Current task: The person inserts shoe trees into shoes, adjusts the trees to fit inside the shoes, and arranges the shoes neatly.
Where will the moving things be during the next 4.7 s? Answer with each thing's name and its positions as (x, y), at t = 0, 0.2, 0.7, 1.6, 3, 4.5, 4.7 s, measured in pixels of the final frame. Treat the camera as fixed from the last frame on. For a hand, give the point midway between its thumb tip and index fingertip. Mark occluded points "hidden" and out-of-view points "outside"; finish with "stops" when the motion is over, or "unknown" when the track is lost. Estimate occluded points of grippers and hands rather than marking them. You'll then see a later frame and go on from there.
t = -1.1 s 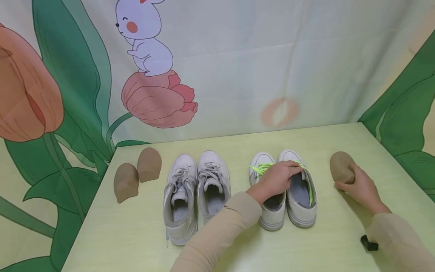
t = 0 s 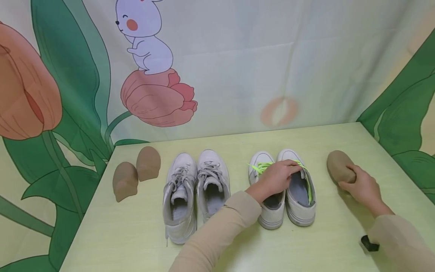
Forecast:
brown shoe tree: (341, 167) (341, 166) (342, 166) (336, 172) (325, 195) (316, 193) (314, 193)
right hand: (325, 169) (324, 167) (324, 167) (321, 174) (313, 194) (305, 192) (303, 191)

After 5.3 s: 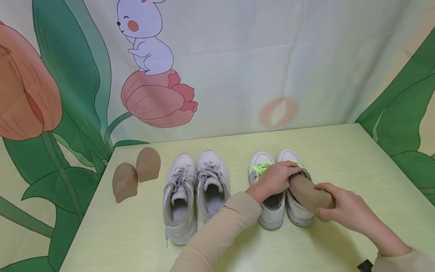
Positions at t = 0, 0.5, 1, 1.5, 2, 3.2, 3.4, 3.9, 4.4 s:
right hand: (298, 191) (298, 190) (295, 190) (292, 188) (289, 186) stops

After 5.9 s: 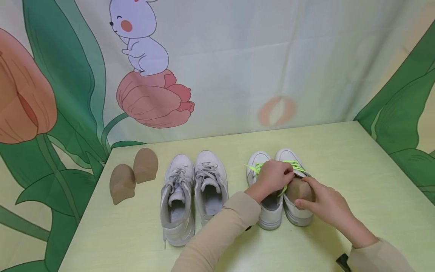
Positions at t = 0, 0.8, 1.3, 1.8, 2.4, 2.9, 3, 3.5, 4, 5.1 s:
right hand: (284, 183) (284, 180) (284, 180) (282, 179) (285, 176) (287, 178) (286, 177) (286, 176) (287, 174) (280, 178)

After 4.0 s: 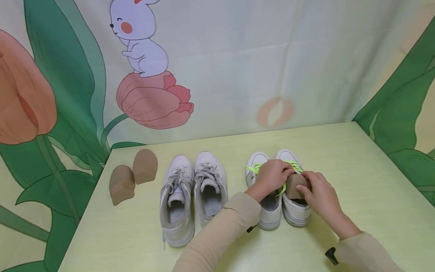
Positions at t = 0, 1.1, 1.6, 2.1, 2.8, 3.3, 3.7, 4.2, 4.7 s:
right hand: (286, 175) (279, 178) (277, 178) (278, 179) (288, 180) (288, 181) (289, 182) (291, 182) (282, 179)

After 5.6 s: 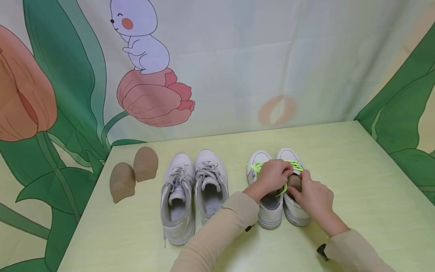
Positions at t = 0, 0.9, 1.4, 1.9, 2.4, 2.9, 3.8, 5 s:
right hand: (282, 178) (286, 177) (282, 176) (282, 172) (281, 172) (280, 168) (286, 173) (289, 177)

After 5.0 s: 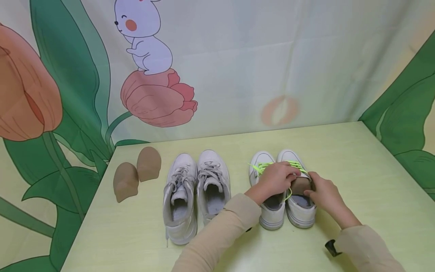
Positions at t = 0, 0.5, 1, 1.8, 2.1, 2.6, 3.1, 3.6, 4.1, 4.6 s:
left hand: (284, 171) (282, 173) (285, 173) (284, 171) (283, 170) (280, 168) (274, 169) (270, 169) (249, 160) (224, 153)
right hand: (291, 178) (290, 178) (291, 170) (290, 171) (291, 171) (292, 170) (291, 168) (286, 166) (279, 166) (273, 164)

